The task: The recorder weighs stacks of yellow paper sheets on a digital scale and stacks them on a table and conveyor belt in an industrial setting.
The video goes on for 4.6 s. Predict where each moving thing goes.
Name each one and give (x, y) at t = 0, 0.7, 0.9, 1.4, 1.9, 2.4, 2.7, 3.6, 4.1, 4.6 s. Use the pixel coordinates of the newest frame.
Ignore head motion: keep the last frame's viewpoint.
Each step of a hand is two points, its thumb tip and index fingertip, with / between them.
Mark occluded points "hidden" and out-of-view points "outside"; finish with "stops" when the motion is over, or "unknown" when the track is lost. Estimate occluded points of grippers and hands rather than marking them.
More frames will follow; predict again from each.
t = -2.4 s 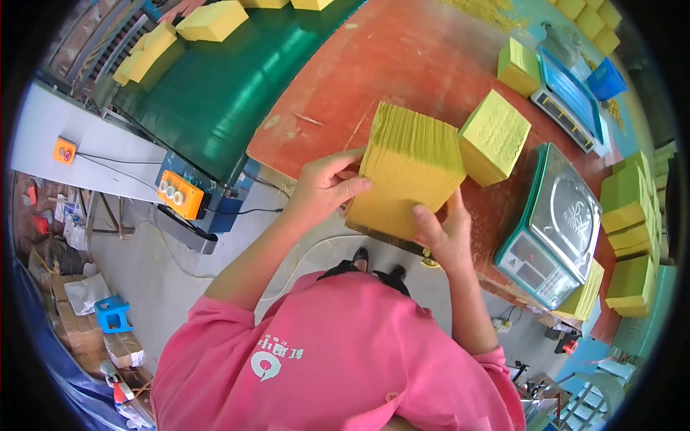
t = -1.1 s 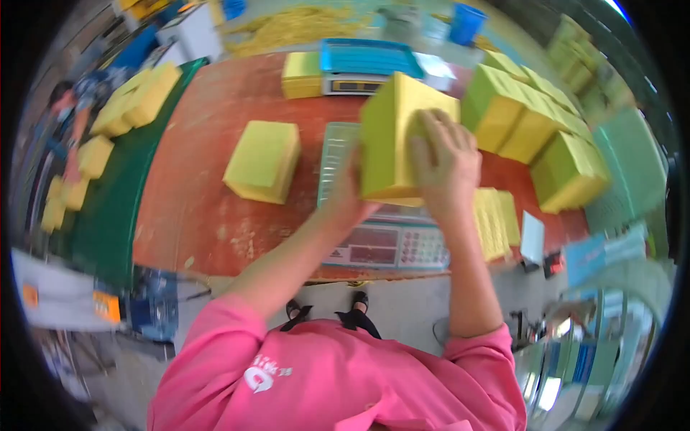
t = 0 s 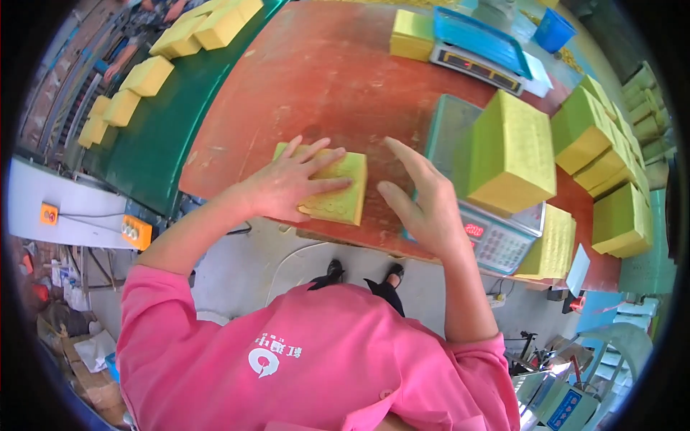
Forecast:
thick yellow paper stack: (323, 185) (276, 213) (274, 216) (359, 196) (565, 121) (569, 134) (575, 137) (547, 123) (546, 145) (546, 145)
left hand: (309, 213)/(347, 175) (253, 220)/(279, 212) (256, 227)/(276, 218) (293, 222)/(303, 196) (542, 78)/(521, 88) (546, 88)/(517, 93) (548, 93)/(516, 94) (453, 104)/(448, 94) (314, 184)/(301, 162) (317, 184)/(306, 165)
right hand: (387, 180)/(394, 144) (306, 234)/(328, 204) (297, 240)/(322, 208) (413, 227)/(414, 202) (562, 142)/(551, 127) (556, 150)/(544, 134) (553, 152)/(541, 138) (559, 159)/(545, 141) (474, 290)/(469, 281) (427, 308)/(423, 299)

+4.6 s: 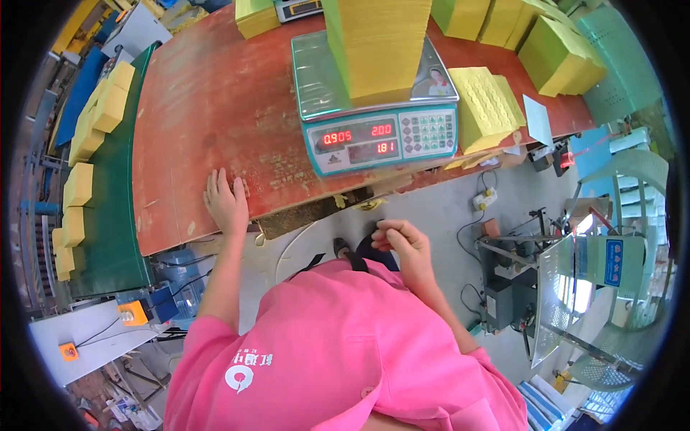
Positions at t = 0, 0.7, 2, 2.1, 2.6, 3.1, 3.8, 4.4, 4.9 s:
thick yellow paper stack: (379, 67) (379, 67) (374, 91) (373, 89) (403, 107) (458, 87) (510, 80) (524, 74) (524, 74)
thick yellow paper stack: (377, 17) (377, 17) (349, 8) (348, 10) (376, 36) (436, 16) (513, 32) (539, 45) (539, 45)
left hand: (237, 181)/(221, 170) (255, 191)/(242, 182) outside outside outside/(340, 19) outside (508, 14)/(505, 24) (542, 32)/(523, 37) (347, 97)/(338, 98)
right hand: (391, 231)/(382, 226) (436, 245)/(425, 240) (387, 13)/(379, 12) (382, 13)/(371, 13) (430, 135)/(419, 125) (497, 97)/(470, 92) (524, 73)/(511, 73) (551, 115)/(545, 107) (495, 91)/(482, 88)

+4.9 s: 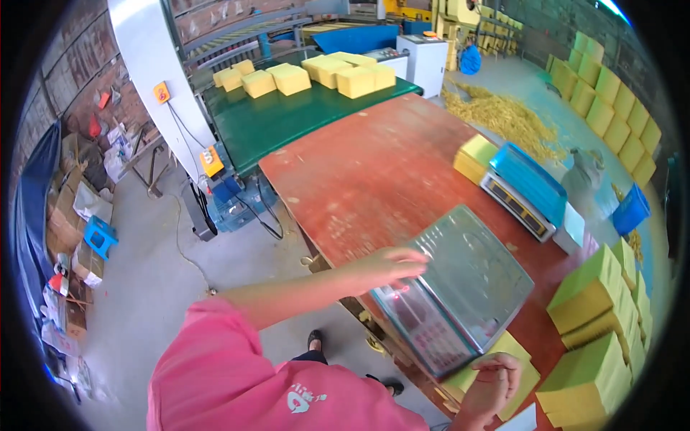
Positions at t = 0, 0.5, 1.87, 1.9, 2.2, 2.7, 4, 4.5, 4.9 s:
thick yellow paper stack: (356, 82) (356, 82) (353, 85) (352, 85) (362, 92) (367, 129) (360, 147) (341, 208) (330, 220)
thick yellow paper stack: (381, 77) (381, 77) (381, 77) (381, 77) (381, 77) (381, 77) (378, 131) (346, 169) (339, 163)
left hand: (425, 267)/(428, 263) (295, 186)/(303, 196) (370, 72)/(371, 79) (369, 71)/(371, 79) (380, 81)/(382, 87) (386, 108)/(387, 119) (379, 120)/(385, 123) (346, 155)/(348, 152) (332, 209)/(346, 178)
right hand: (500, 368)/(497, 358) (324, 247)/(315, 240) (349, 185)/(360, 176) (348, 185)/(359, 176) (348, 189)/(359, 178) (347, 188)/(357, 179) (391, 149)/(403, 151) (363, 178)/(360, 177) (368, 196)/(371, 193)

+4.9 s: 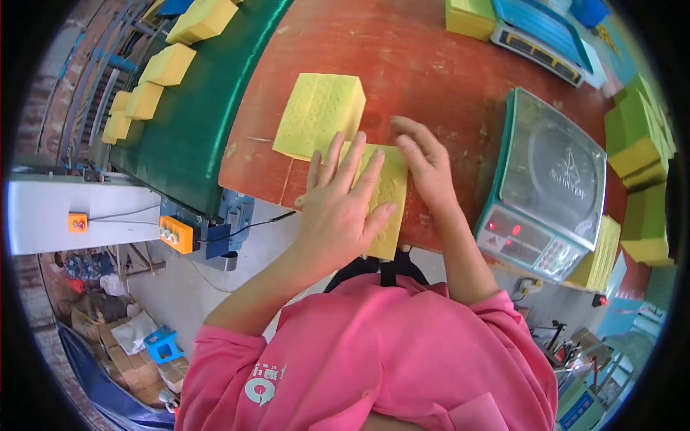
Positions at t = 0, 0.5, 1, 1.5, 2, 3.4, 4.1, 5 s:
thick yellow paper stack: (372, 199) (369, 240) (509, 188) (584, 163) (573, 185) stops
thick yellow paper stack: (319, 114) (319, 114) (319, 114) (319, 114) (328, 121) (517, 225) (620, 130) (631, 156)
left hand: (384, 203)/(372, 148) (379, 262)/(378, 218) (460, 185)/(476, 168) (505, 177)/(524, 180) (335, 156)/(305, 105) (447, 250)/(477, 195) (615, 75)/(596, 80) (626, 90)/(601, 94)
right hand: (406, 143)/(401, 133) (399, 257)/(384, 254) (531, 283)/(578, 227) (582, 192)/(598, 154) (577, 232)/(604, 185) (555, 249)/(538, 206) (623, 145)/(607, 135) (621, 158)/(608, 148)

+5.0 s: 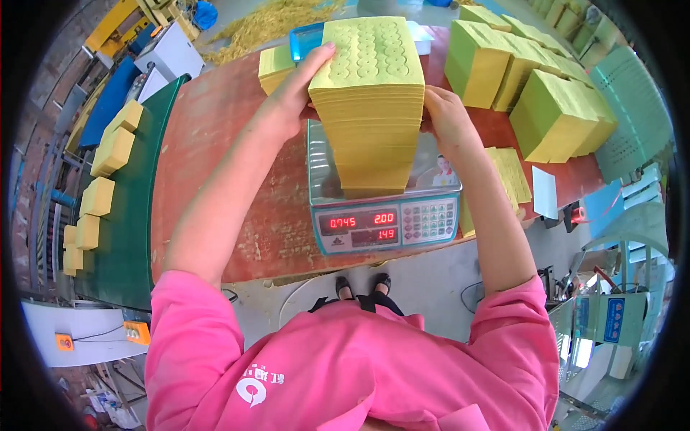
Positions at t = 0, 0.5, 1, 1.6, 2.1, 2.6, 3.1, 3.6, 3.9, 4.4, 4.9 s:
thin bunch of yellow embossed sheets: hidden hidden hidden hidden hidden hidden (359, 36) (338, 28) (435, 73) (521, 251) (512, 222)
left hand: (328, 43)/(347, 63) (334, 66)/(345, 57) (267, 146)/(264, 138) (291, 303)/(274, 282) (296, 309)/(291, 295) (333, 242)/(340, 230) (369, 74)/(362, 50) (334, 49)/(333, 42) (434, 130)/(447, 103) (508, 261)/(506, 244) (506, 240)/(501, 239)
right hand: (415, 92)/(399, 95) (410, 72)/(391, 73) (449, 150)/(431, 138) (402, 296)/(393, 290) (378, 322)/(371, 318) (389, 316)/(380, 312) (444, 293)/(435, 289) (431, 298)/(423, 294) (474, 268)/(449, 256) (533, 266)/(530, 246) (535, 235)/(526, 214)

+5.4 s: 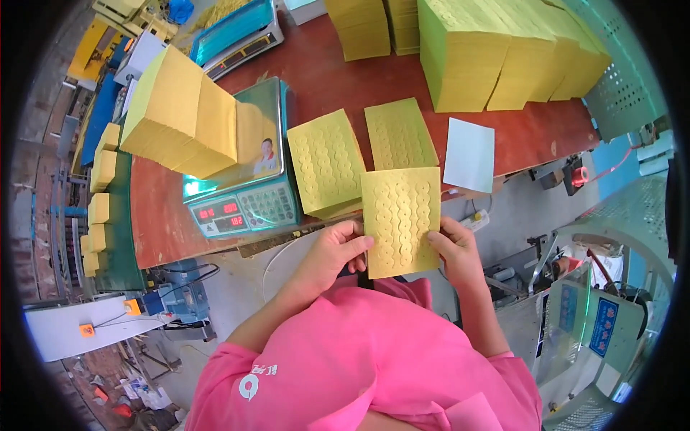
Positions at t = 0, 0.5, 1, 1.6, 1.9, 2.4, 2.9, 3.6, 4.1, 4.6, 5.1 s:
thin bunch of yellow embossed sheets: (401, 221) (429, 185) (402, 133) (394, 128) (397, 136) (400, 138) (385, 141) (385, 141) (385, 141) hidden hidden
few yellow embossed sheets: hidden hidden hidden hidden hidden hidden hidden (140, 95) (138, 138) (399, 107) (404, 137)
left hand: (371, 237)/(373, 242) (314, 207)/(314, 205) (293, 211)/(292, 202) (283, 216)/(288, 210) (279, 220)/(285, 214) (285, 251)/(292, 249) (169, 216)/(166, 204) (143, 121)/(142, 113) (148, 179)/(143, 179) (180, 222)/(168, 200) (196, 252)/(185, 234)
right hand: (431, 234)/(423, 225) (456, 204)/(448, 202) (429, 140)/(427, 139) (421, 131)/(420, 123) (424, 141)/(426, 130) (437, 141)/(439, 125) (440, 137)/(442, 114) (337, 195)/(333, 176) (268, 178)/(262, 162) (431, 129)/(431, 101) (429, 143)/(427, 121)

